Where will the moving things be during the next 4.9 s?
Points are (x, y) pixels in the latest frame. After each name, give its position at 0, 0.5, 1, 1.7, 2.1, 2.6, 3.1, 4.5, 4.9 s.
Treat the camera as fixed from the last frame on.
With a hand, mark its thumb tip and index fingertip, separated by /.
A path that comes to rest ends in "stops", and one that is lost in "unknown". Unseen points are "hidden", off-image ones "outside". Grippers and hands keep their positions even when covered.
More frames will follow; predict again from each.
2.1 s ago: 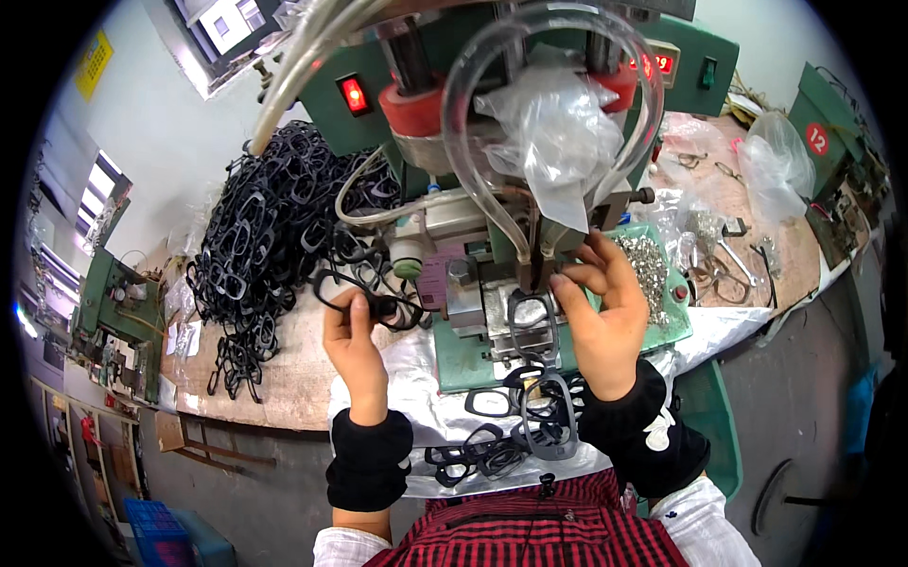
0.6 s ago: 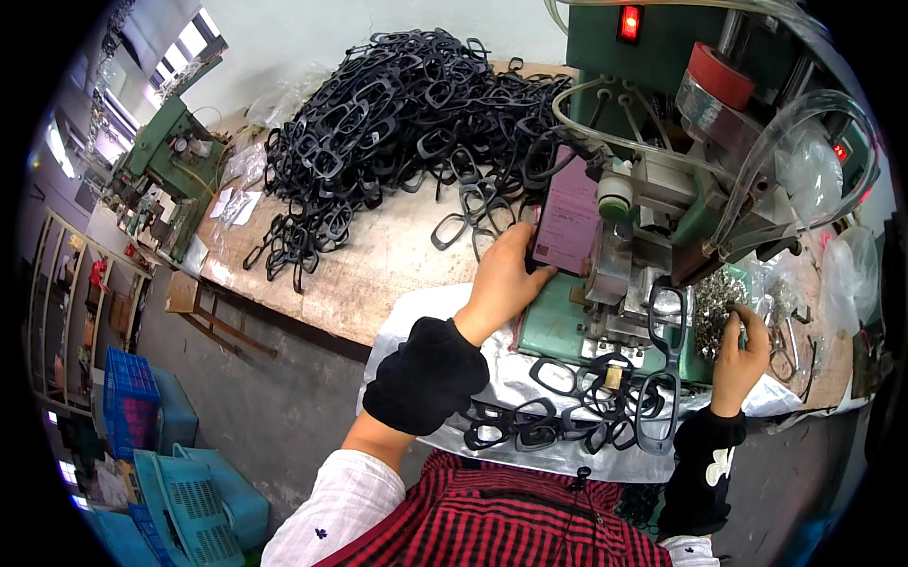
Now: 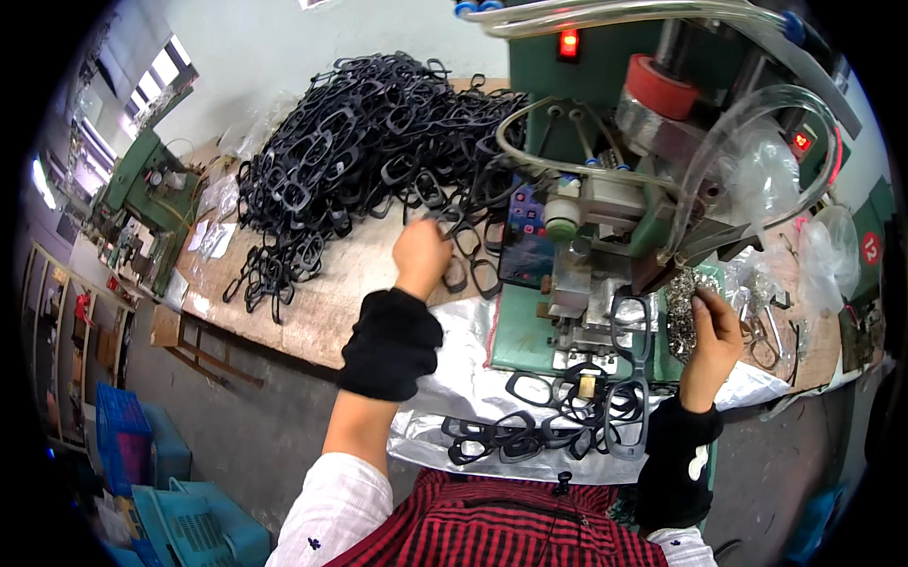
black eyeglass frame: (443, 221) (443, 246) (574, 306) (606, 353) (666, 293) (594, 236) (622, 331) (631, 371) (629, 373)
left hand: (442, 238)/(434, 236) (405, 253)/(414, 230) (558, 308)/(559, 281) (507, 383)/(520, 311) (564, 350)/(557, 277) (584, 271)/(584, 243) (545, 370)/(544, 297) (616, 388)/(646, 379) (577, 366)/(597, 346)
right hand: (698, 305)/(700, 294) (649, 289)/(678, 255) (655, 295)/(674, 263) (659, 289)/(661, 276) (641, 298)/(672, 254) (675, 308)/(669, 242) (660, 297)/(669, 277) (740, 318)/(753, 293) (698, 346)/(709, 338)

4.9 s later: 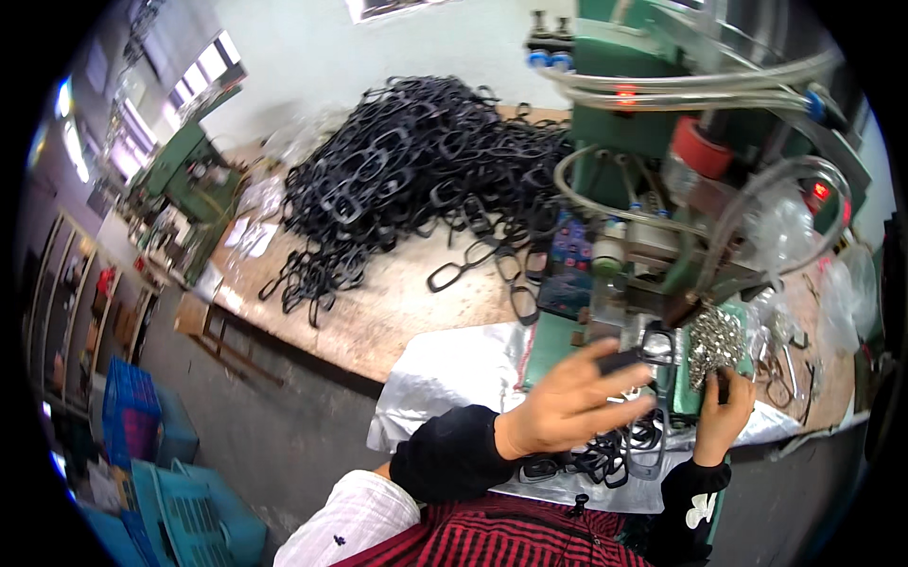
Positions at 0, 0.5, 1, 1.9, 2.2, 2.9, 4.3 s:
black eyeglass frame: (464, 264) (464, 264) (452, 267) (573, 323) (632, 403) (575, 280) (629, 399)
left hand: (605, 392)/(625, 374) (548, 298)/(522, 262) (436, 294)/(430, 286) (641, 369)/(609, 314) (645, 491)/(637, 442) (656, 315)/(610, 300) (482, 256)/(480, 249)
right hand: (716, 380)/(727, 373) (724, 352)/(726, 343) (713, 375)/(716, 363) (686, 350)/(714, 284) (700, 340)/(706, 317) (664, 331)/(658, 315) (718, 347)/(722, 333)

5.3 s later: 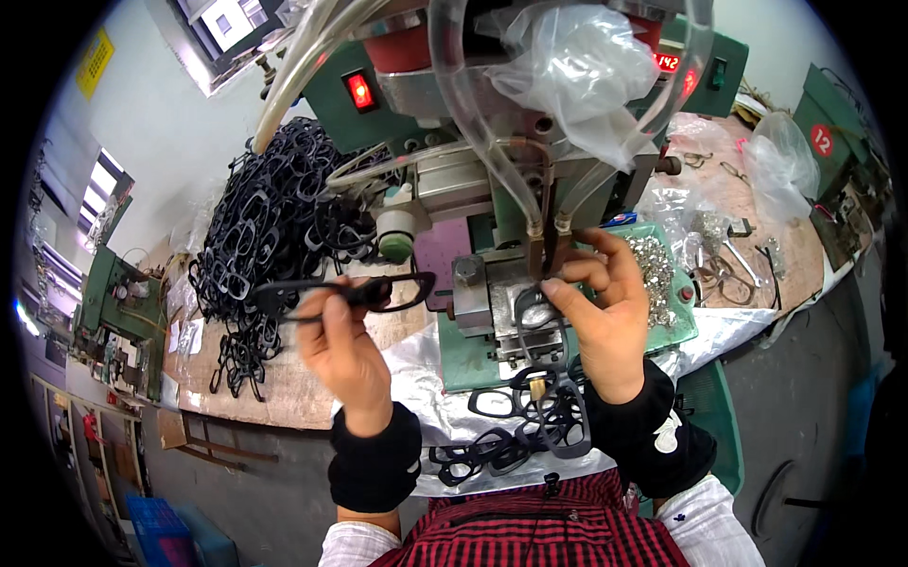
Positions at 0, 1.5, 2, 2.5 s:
black eyeglass frame: (348, 296) (568, 364) (568, 364) (556, 368)
black eyeglass frame: hidden hidden (335, 240) (299, 241)
left hand: (342, 301)/(347, 287) (440, 257)/(435, 240) (354, 244)/(332, 236) (294, 242)/(292, 244)
right hand: (552, 286)/(578, 235) (632, 279)/(632, 266) (603, 289)/(606, 273) (556, 286)/(582, 232)

